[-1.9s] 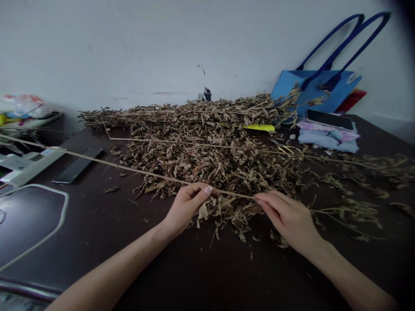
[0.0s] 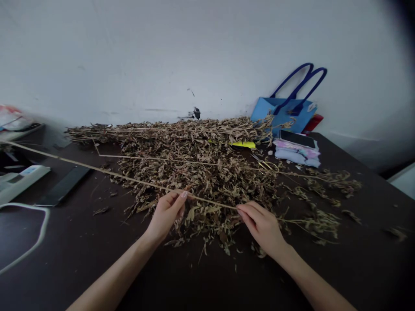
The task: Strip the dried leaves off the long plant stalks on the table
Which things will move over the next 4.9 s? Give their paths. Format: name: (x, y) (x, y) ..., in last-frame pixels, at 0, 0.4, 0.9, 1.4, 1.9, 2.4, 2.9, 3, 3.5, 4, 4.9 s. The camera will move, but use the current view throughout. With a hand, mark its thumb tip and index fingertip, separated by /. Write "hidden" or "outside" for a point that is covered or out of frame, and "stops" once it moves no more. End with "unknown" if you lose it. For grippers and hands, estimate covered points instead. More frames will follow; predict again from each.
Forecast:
long dried plant stalk with leafy tip: (165, 188) (169, 186) (164, 189) (164, 189) (159, 195) (160, 195) (161, 187) (159, 185) (160, 182) (172, 148) (166, 186)
left hand: (189, 193)/(193, 198) (200, 197)/(201, 195) (198, 201)/(200, 198) (206, 208)/(208, 203) (207, 209)/(212, 210) (204, 208)/(206, 197) (189, 193)/(189, 195) (186, 190)/(185, 191) (177, 185)/(179, 186) (218, 235)/(226, 211) (211, 199)/(210, 193)
right hand: (243, 213)/(236, 209) (231, 206)/(225, 203) (225, 210)/(220, 207) (226, 213)/(221, 209) (224, 214)/(218, 212) (223, 216)/(218, 211) (250, 206)/(243, 196) (249, 201)/(242, 193) (244, 202)/(239, 198) (256, 198)/(252, 195) (238, 207)/(234, 204)

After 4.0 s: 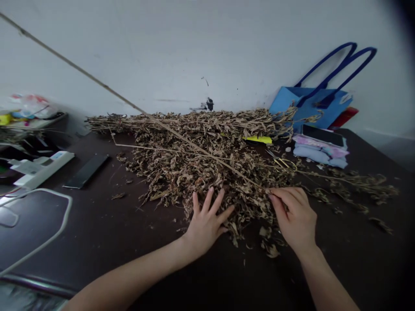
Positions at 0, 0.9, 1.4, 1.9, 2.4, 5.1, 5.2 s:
long dried plant stalk with leafy tip: (185, 139) (176, 176) (172, 179) (170, 178) (170, 183) (182, 183) (182, 183)
left hand: (228, 229)/(237, 206) (223, 194)/(222, 187) (216, 197)/(217, 199) (213, 196)/(216, 199) (207, 192)/(216, 194) unknown
right hand: (271, 196)/(267, 193) (251, 204)/(246, 200) (245, 207)/(241, 204) stops

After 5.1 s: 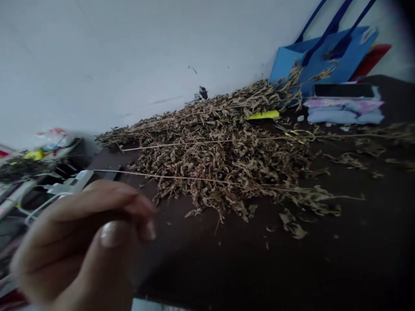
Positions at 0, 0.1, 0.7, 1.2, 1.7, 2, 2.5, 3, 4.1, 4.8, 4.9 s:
long dried plant stalk with leafy tip: (191, 179) (191, 179) (191, 179) (187, 180) (187, 177) (182, 180) (180, 185) (181, 185) (178, 185) (184, 173) (181, 180)

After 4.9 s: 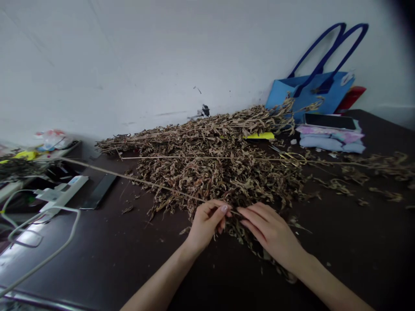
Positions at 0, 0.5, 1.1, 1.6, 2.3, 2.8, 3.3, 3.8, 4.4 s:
left hand: (227, 206)/(230, 208) (214, 197)/(217, 199) (223, 203)/(225, 205) (220, 202)/(220, 200) (220, 202)/(221, 201) (215, 198)/(215, 197) (212, 196)/(211, 193) (219, 200)/(219, 201) (222, 203)/(220, 204)
right hand: (248, 220)/(240, 210) (258, 210)/(250, 201) (252, 218)/(244, 210) (268, 207)/(258, 200) (251, 219)/(245, 218) (253, 218)/(245, 209) (254, 218)/(249, 220) (260, 222)/(250, 214) (257, 216)/(250, 213)

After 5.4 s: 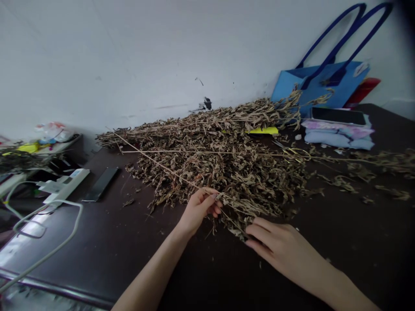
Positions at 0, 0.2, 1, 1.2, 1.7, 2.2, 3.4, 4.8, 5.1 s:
left hand: (219, 194)/(218, 194) (219, 194)/(220, 192) (238, 213)/(235, 219) stops
right hand: (250, 239)/(249, 240) (253, 232)/(249, 236) (252, 228)/(248, 229) (253, 226)/(247, 227) (257, 229)/(246, 228) (256, 230)/(243, 228) (251, 227)/(246, 233) (245, 235)/(240, 245) (245, 237)/(239, 245)

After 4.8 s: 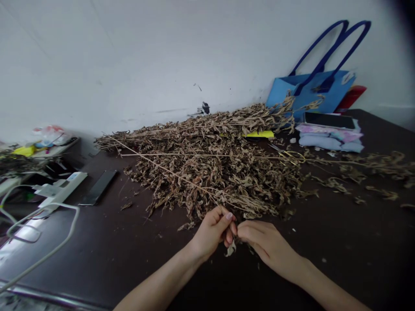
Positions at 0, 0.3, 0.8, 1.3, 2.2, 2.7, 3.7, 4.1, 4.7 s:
left hand: (234, 212)/(233, 220) (235, 214)/(234, 222) (227, 205)/(228, 212) (230, 208)/(231, 214) (205, 189)/(211, 194) (208, 191)/(211, 195) (216, 200)/(214, 192) (221, 202)/(220, 195) (223, 203)/(222, 198)
right hand: (243, 236)/(238, 245) (243, 238)/(237, 246) (241, 238)/(232, 242) (262, 208)/(257, 203) (265, 213)/(257, 203) (268, 206)/(261, 192) (296, 194)/(279, 186) (266, 202)/(259, 205) (262, 204)/(256, 202)

